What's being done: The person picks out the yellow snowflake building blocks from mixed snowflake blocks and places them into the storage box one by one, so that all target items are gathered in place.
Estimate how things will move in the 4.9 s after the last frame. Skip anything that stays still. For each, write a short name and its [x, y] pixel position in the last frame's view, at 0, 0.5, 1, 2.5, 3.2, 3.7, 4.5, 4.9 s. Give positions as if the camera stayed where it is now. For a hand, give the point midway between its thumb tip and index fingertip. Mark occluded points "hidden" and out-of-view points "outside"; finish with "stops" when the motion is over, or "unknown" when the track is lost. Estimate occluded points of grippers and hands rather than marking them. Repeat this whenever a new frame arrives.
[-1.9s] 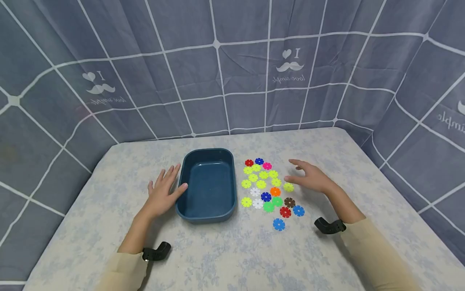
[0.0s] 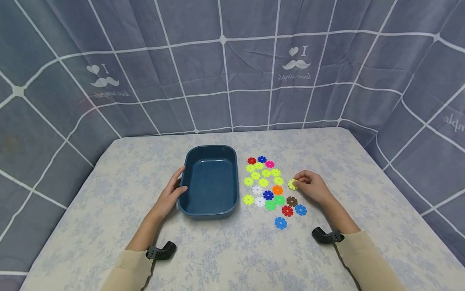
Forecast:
yellow snowflake block: [293, 184] [293, 175] [287, 170] [252, 161] [240, 160] [229, 159] [213, 155] [207, 152]
right hand: [292, 182] [292, 173] [285, 166] [251, 158] [238, 157] [226, 155] [212, 151] [205, 148]

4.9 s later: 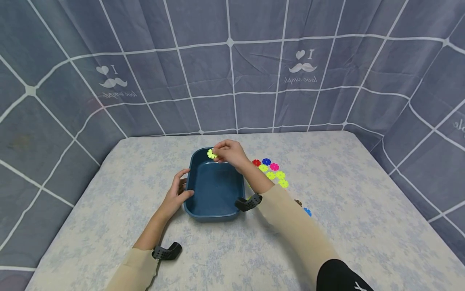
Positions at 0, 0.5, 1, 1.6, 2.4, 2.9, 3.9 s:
yellow snowflake block: [212, 154] [206, 153] [204, 158] [205, 169] stops
right hand: [211, 150] [205, 149] [203, 156] [203, 166] [203, 167] [203, 163] [205, 153]

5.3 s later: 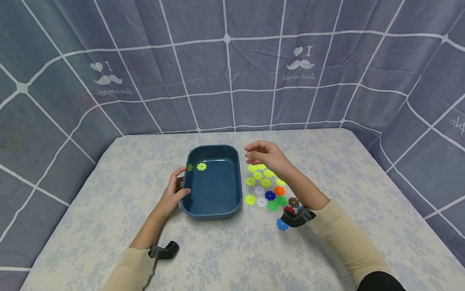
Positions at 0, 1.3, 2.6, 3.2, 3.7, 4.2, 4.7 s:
yellow snowflake block: [278, 173] [278, 173] [278, 171] [278, 170] [279, 170] [279, 166] [271, 163]
right hand: [244, 152] [278, 162] [277, 172] [277, 171] [277, 168] [278, 163] [271, 160]

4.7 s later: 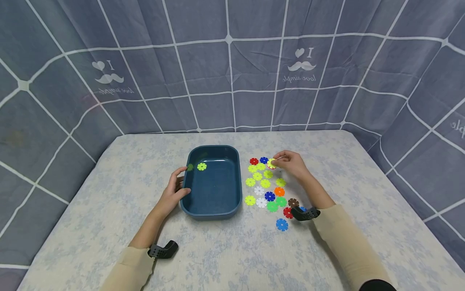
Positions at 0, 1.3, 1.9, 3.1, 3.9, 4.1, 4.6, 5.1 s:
yellow snowflake block: [272, 163] [251, 163] [237, 161] [215, 164] [198, 165] [197, 161] [200, 164] [200, 173]
right hand: [271, 161] [249, 160] [236, 158] [213, 161] [196, 162] [196, 158] [199, 160] [199, 171]

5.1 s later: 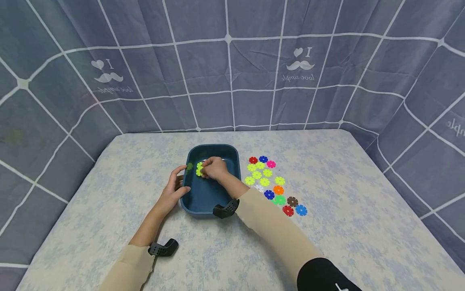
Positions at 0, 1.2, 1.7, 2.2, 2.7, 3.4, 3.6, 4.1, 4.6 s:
right hand: [199, 170] [200, 172] [201, 173] [197, 172] [199, 168] [218, 164] [224, 164] [241, 164] [260, 164]

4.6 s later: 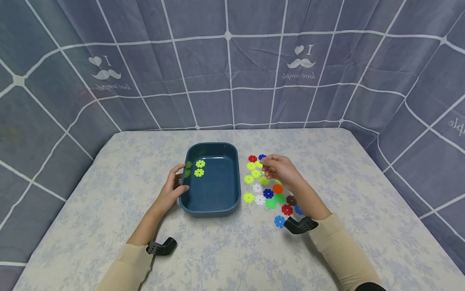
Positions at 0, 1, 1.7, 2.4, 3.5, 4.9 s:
yellow snowflake block: [279, 180] [279, 180] [279, 179] [280, 177] [280, 177] [257, 170]
right hand: [260, 163] [281, 168] [277, 177] [277, 179] [279, 173] [255, 169]

